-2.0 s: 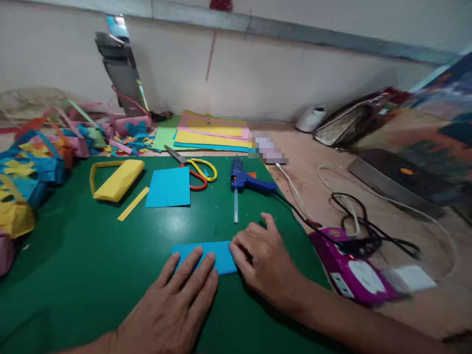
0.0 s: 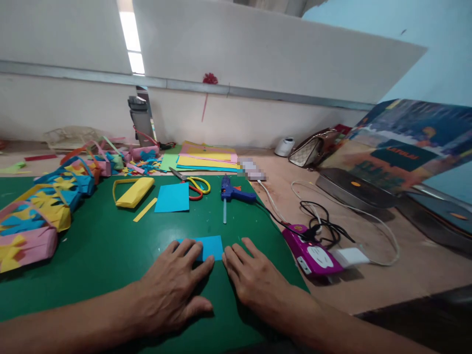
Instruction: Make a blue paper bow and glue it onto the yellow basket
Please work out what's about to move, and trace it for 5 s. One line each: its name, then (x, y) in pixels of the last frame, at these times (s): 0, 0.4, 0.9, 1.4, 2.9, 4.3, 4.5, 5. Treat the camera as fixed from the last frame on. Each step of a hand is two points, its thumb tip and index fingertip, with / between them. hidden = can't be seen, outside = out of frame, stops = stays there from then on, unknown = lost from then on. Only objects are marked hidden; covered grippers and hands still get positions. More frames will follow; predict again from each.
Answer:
folded blue paper: (199, 250) (199, 250) (200, 249) (199, 249) (207, 244) (196, 259) (195, 257) (192, 239)
left hand: (215, 309)/(216, 260) (170, 290)/(181, 263) (187, 289)/(196, 267) (189, 292)/(199, 267) (202, 266)/(207, 244) (210, 252)/(198, 258) (208, 246)/(198, 253) (176, 198)/(175, 211)
right hand: (232, 273)/(223, 260) (233, 271)/(224, 259) (215, 272)/(205, 259) (218, 272)/(202, 260) (226, 255)/(224, 252) (201, 221)/(209, 237) (209, 211)/(211, 234) (195, 239)/(214, 253)

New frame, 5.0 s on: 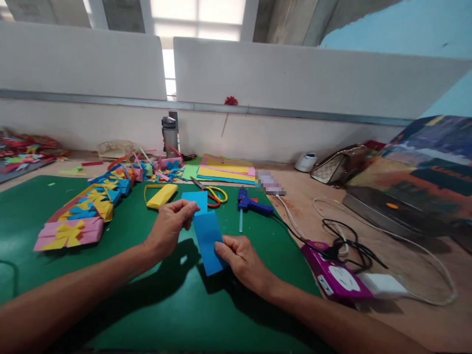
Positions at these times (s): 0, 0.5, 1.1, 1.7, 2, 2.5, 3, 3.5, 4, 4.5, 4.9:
folded blue paper: (210, 242) (208, 239) (211, 241) (219, 249) (218, 251) (219, 251) (219, 252) (219, 252) (218, 253) (221, 257) (218, 247)
left hand: (200, 203)/(197, 214) (207, 222)/(199, 236) (216, 237)/(215, 249) (217, 247)/(225, 259) (217, 247)/(219, 267) (217, 248)/(217, 267) (216, 248)/(213, 268) (215, 245)/(213, 267) (213, 249)/(209, 266) (221, 258)/(213, 277) (216, 251)/(209, 269)
right hand: (214, 241)/(230, 257) (221, 232)/(226, 252) (215, 250)/(216, 257) (223, 242)/(230, 257) (223, 243)/(229, 258) (222, 242)/(229, 257) (221, 244)/(229, 258) (224, 245)/(227, 228) (222, 244)/(223, 250) (223, 246)/(227, 259) (220, 247)/(225, 261)

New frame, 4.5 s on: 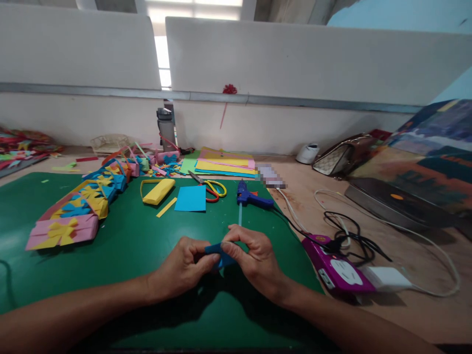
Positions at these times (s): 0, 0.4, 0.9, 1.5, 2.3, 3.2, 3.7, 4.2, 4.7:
folded blue paper: (219, 253) (216, 242) (217, 241) (216, 247) (218, 243) (214, 247) (214, 243) (211, 241) (210, 246)
left hand: (219, 254)/(211, 274) (214, 247)/(207, 266) (216, 252)/(217, 262) (215, 256)/(211, 265) (213, 252)/(214, 257) (214, 253)/(213, 265) (212, 249)/(212, 260) (210, 247)/(209, 255) (212, 253)/(208, 263)

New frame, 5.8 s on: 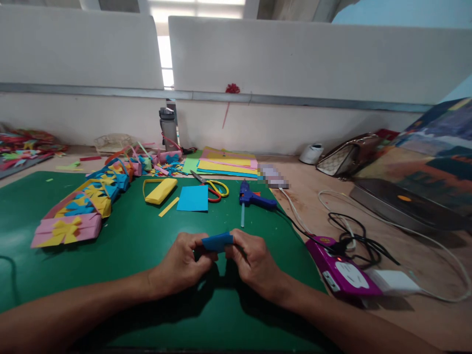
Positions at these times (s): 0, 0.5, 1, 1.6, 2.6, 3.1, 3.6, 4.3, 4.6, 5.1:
folded blue paper: (218, 242) (220, 239) (220, 239) (218, 242) (213, 247) (226, 230) (215, 261) (221, 259) (221, 238) (220, 239)
left hand: (208, 254)/(214, 261) (211, 251)/(215, 254) (211, 249)/(212, 259) (213, 252)/(218, 251) (215, 255)/(212, 268) (212, 238)/(209, 248) (220, 240)/(210, 248) (220, 240)/(211, 253) (208, 225)/(214, 244) (211, 243)/(208, 252)
right hand: (229, 242)/(231, 257) (230, 240)/(233, 254) (230, 239)/(233, 254) (229, 241)/(233, 255) (223, 247)/(229, 261) (236, 229)/(236, 244) (235, 247)/(221, 251) (235, 245)/(222, 248) (229, 241)/(228, 253) (219, 247)/(221, 241)

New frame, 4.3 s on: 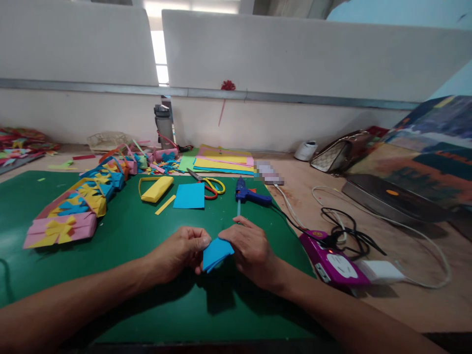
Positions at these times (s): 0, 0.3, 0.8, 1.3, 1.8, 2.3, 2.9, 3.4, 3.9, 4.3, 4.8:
folded blue paper: (218, 254) (217, 234) (216, 235) (215, 242) (217, 248) stops
left hand: (216, 235)/(208, 249) (205, 221)/(211, 240) (208, 239)/(205, 248) (209, 238)/(205, 257) (212, 242)/(208, 263) (212, 246)/(213, 241) (217, 259)/(219, 259) (215, 250)/(212, 258) (213, 251)/(212, 259) (213, 251)/(210, 261) (213, 253)/(209, 263)
right hand: (231, 240)/(218, 243) (225, 236)/(225, 248) (215, 242)/(217, 236) (223, 235)/(227, 250) (222, 241)/(218, 234) (219, 240)/(222, 249) (220, 240)/(227, 251) (221, 238)/(226, 248) (221, 239)/(226, 250) stops

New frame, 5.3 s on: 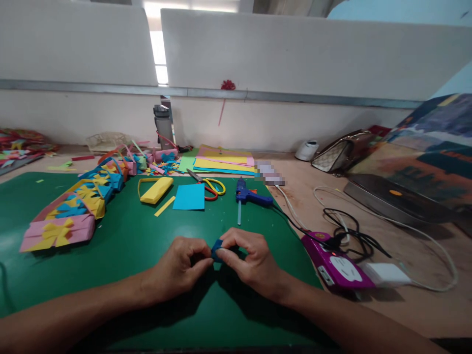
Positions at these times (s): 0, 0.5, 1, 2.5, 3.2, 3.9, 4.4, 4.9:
right hand: (219, 248)/(224, 258) (213, 258)/(218, 267) (213, 259)/(216, 265) (212, 259)/(217, 265) (212, 260)/(218, 267) (211, 262)/(218, 269) (212, 262)/(220, 269) (213, 267)/(220, 271)

